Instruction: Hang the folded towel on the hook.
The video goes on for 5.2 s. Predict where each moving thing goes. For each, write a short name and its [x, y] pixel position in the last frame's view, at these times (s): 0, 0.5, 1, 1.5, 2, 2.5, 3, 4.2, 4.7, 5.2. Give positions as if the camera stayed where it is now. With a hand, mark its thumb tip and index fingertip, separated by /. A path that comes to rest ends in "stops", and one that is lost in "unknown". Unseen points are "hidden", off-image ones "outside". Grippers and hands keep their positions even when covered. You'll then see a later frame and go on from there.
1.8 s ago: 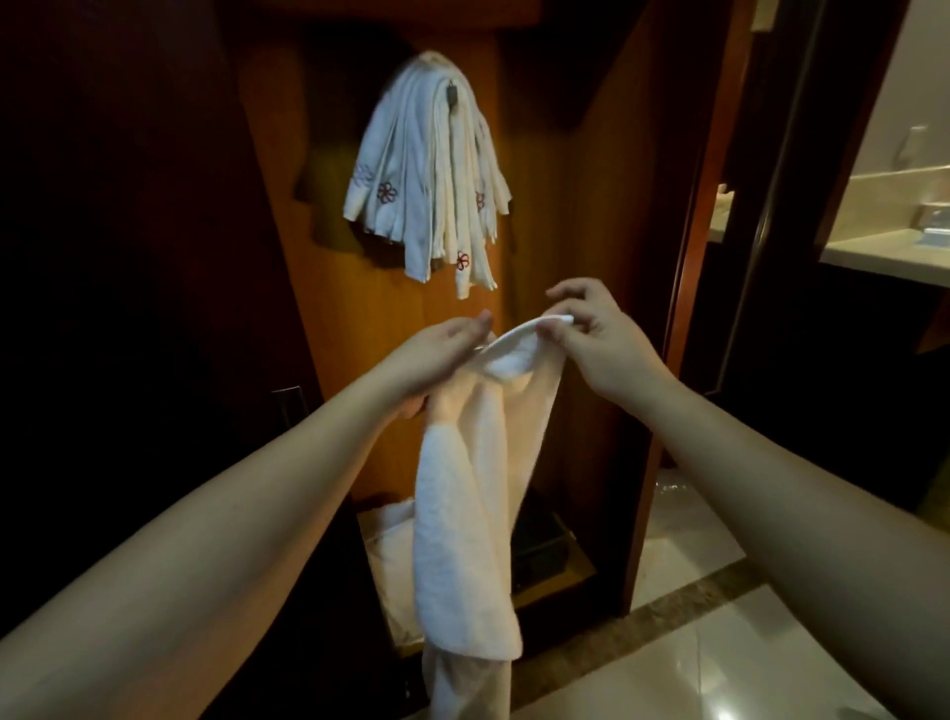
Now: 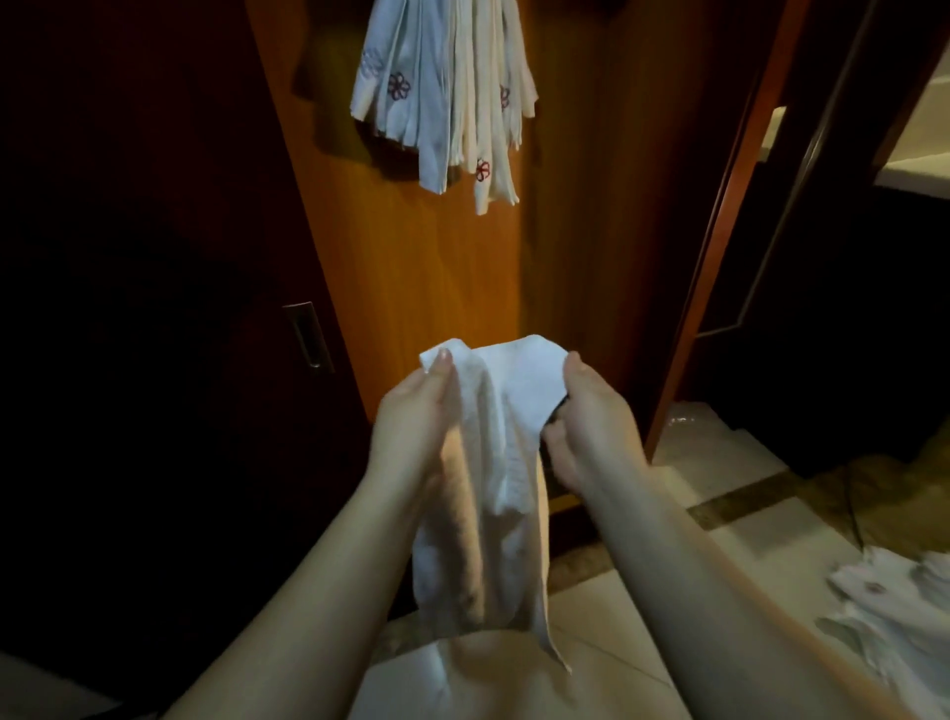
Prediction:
white hand towel: [487, 482] [539, 514] [574, 477] [595, 474] [577, 434] [615, 443] [588, 424] hidden hidden [589, 452]
right hand: [564, 359]/[538, 359] [537, 384]/[521, 365] [601, 344]/[578, 332] [674, 316]/[646, 323] [706, 279]/[667, 281] [724, 259]/[690, 266] [778, 218]/[733, 232] unknown

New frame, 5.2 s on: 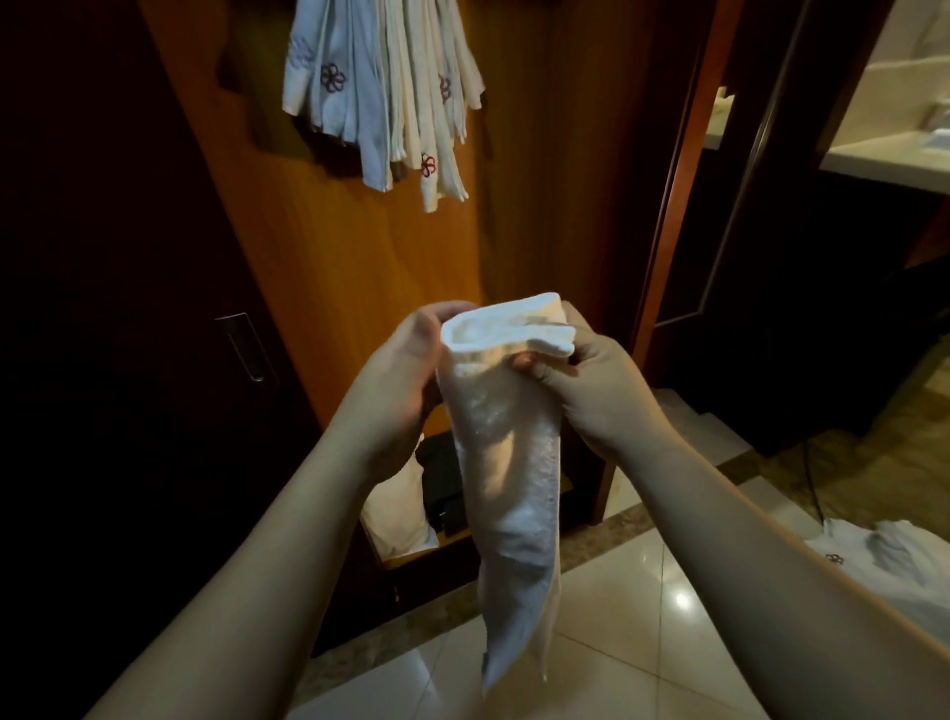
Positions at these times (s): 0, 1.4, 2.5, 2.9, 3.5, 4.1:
white hand towel: [511, 475] [480, 418] [462, 411] [468, 429] [520, 403] [533, 350]
left hand: [453, 296]/[489, 310] [461, 329]/[482, 310] [438, 221]/[429, 210] [435, 220]/[416, 214] [525, 331]/[506, 302] [520, 337]/[513, 336]
right hand: [506, 350]/[495, 337] [552, 245]/[493, 266] [524, 356]/[452, 392] [465, 445]/[452, 429] [562, 295]/[538, 313] [563, 249]/[549, 287]

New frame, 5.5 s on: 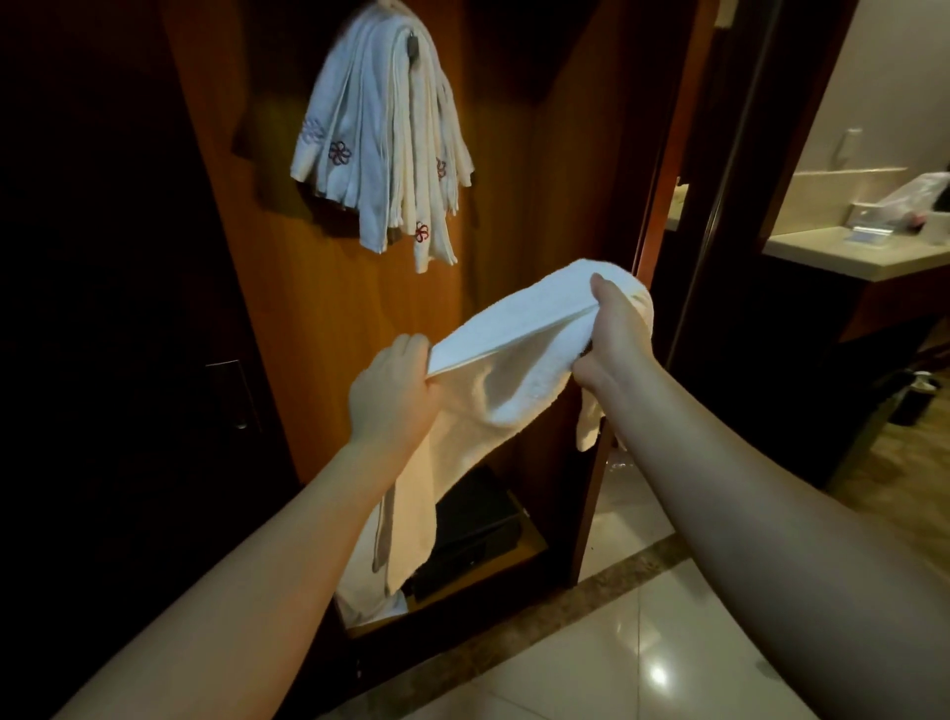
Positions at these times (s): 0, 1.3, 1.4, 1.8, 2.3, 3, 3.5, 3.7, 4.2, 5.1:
white hand towel: [505, 364] [472, 211] [475, 213] [513, 274] [542, 312] [509, 296] [495, 279] [501, 285] [468, 294] [473, 367]
left hand: [432, 372]/[427, 358] [488, 271]/[463, 291] [476, 281]/[451, 304] [503, 298]/[453, 241] [531, 269]/[525, 279] [529, 395]/[519, 382] [400, 435]/[401, 433] [336, 420]/[333, 418] [261, 391]/[264, 364] [253, 483]/[252, 479]
right hand: [579, 278]/[582, 304] [569, 170]/[546, 207] [586, 168]/[573, 166] [554, 169]/[551, 183] [562, 195]/[536, 239] [533, 205]/[535, 223] [550, 143]/[558, 158] [578, 182]/[580, 190] [601, 223]/[593, 216] [588, 342]/[583, 349]

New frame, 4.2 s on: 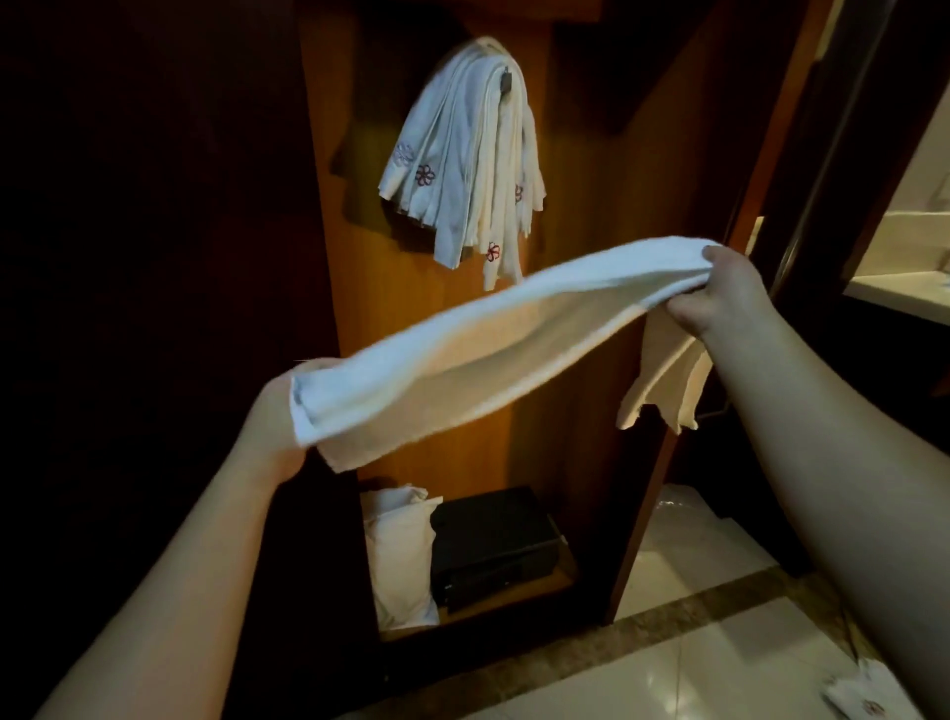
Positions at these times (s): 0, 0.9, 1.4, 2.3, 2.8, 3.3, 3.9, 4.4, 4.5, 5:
white hand towel: [549, 315] [541, 390] [550, 422] [562, 200] [553, 100] [505, 117] [519, 38] [508, 37] [506, 43] [500, 50]
left hand: [354, 388]/[358, 365] [331, 473]/[334, 469] [324, 480]/[324, 477] [550, 331]/[595, 346] [524, 167]/[530, 202] [461, 138]/[469, 143] [461, 6]/[474, 39] outside/[476, 46] [460, 8]/[481, 53] [454, 53]/[468, 74]
right hand: [686, 256]/[677, 248] [659, 372]/[653, 378] [647, 390]/[627, 394] [565, 174]/[545, 207] [609, 60]/[571, 102] [606, 111]/[584, 148] [595, 15]/[583, 56] [560, 21]/[557, 52] [554, 29]/[551, 61] [549, 71]/[532, 93]

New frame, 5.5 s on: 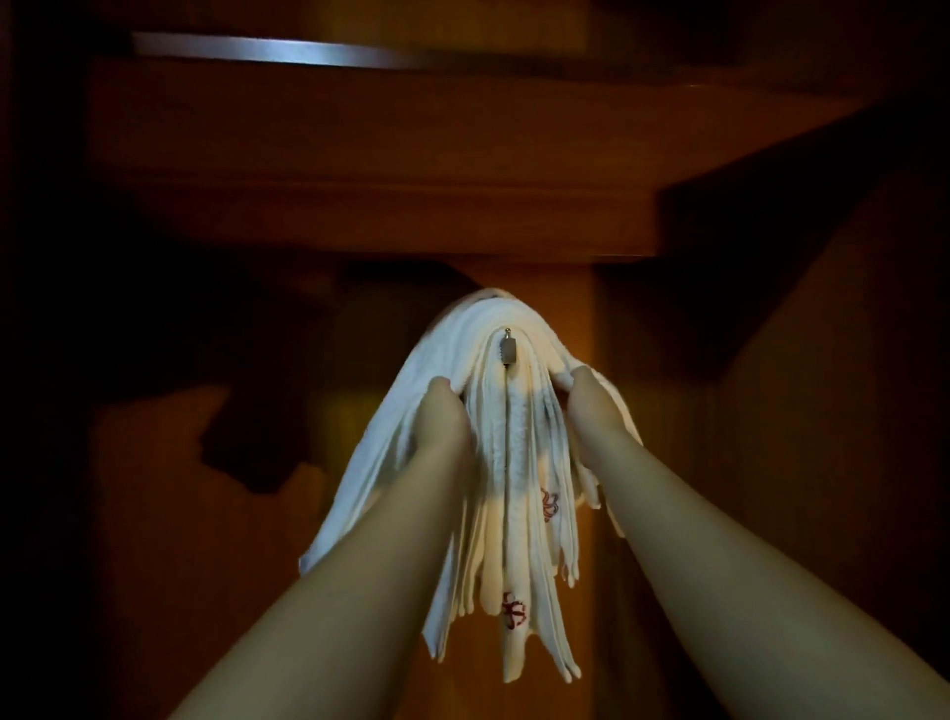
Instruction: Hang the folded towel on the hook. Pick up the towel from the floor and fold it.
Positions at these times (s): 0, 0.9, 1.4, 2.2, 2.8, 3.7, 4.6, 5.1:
white hand towel: [497, 315] [478, 346] [439, 399] stops
left hand: [454, 379]/[489, 388] [435, 533]/[469, 568] outside unknown
right hand: [568, 371]/[548, 382] [572, 491]/[546, 511] outside unknown

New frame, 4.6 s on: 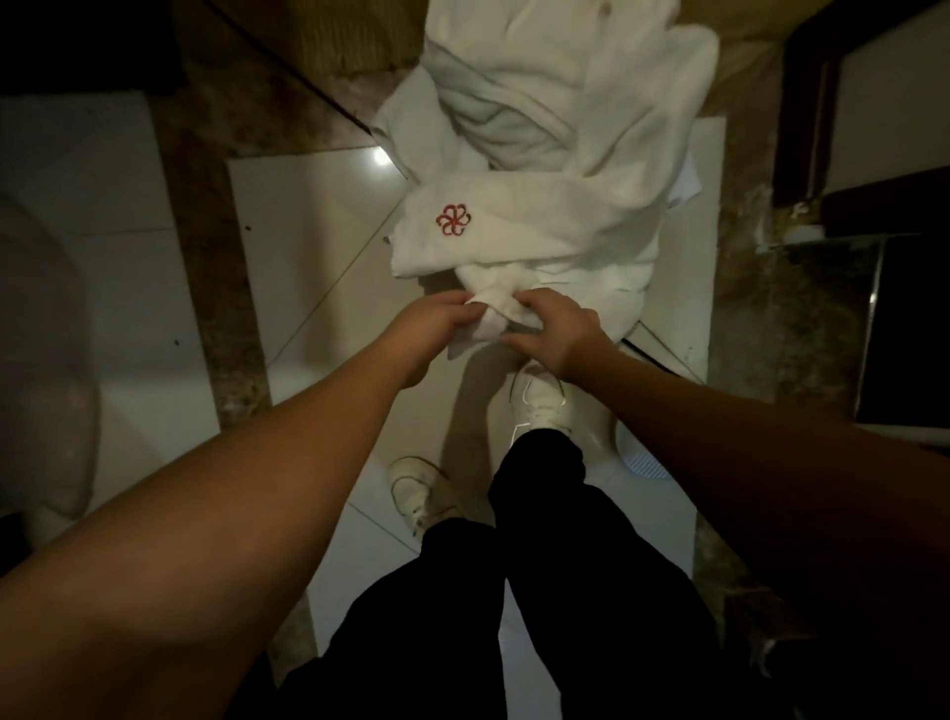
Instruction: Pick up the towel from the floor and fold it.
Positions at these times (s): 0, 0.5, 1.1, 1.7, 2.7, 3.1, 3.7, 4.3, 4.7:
white hand towel: [512, 282] [505, 216] hidden hidden hidden hidden hidden hidden hidden
left hand: [479, 311]/[490, 305] [357, 116]/[384, 163] unknown
right hand: [498, 334]/[514, 295] [600, 133]/[585, 196] unknown

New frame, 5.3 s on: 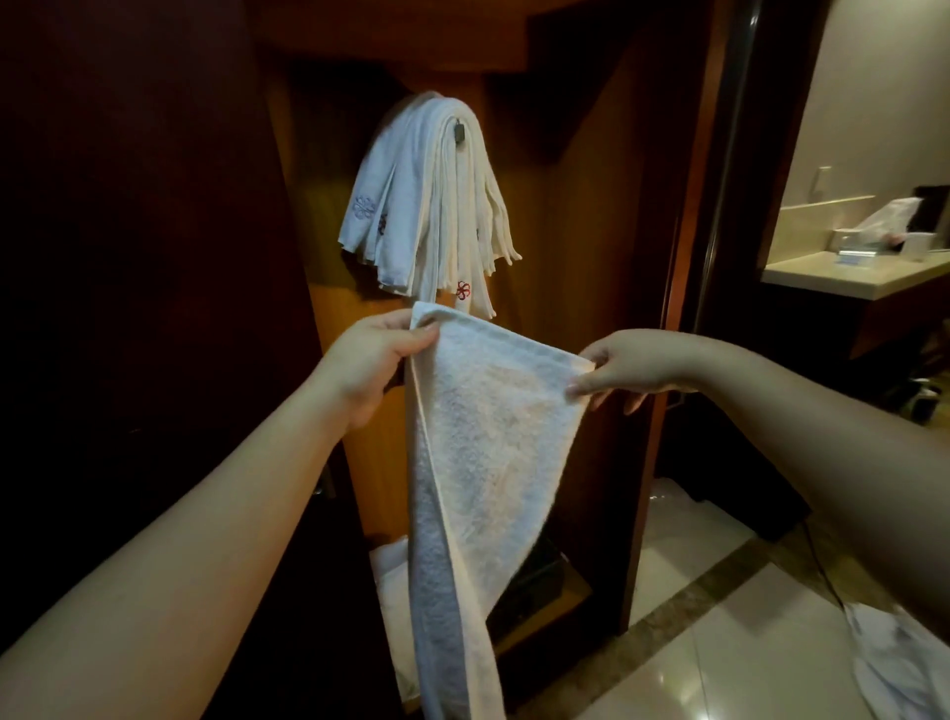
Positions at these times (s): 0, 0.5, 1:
white hand towel: [482, 475] [488, 504] [505, 523]
left hand: [437, 329]/[460, 320] [406, 346]/[426, 337] [411, 384]/[434, 377]
right hand: [560, 389]/[560, 386] [552, 352]/[565, 310] [599, 341]/[575, 353]

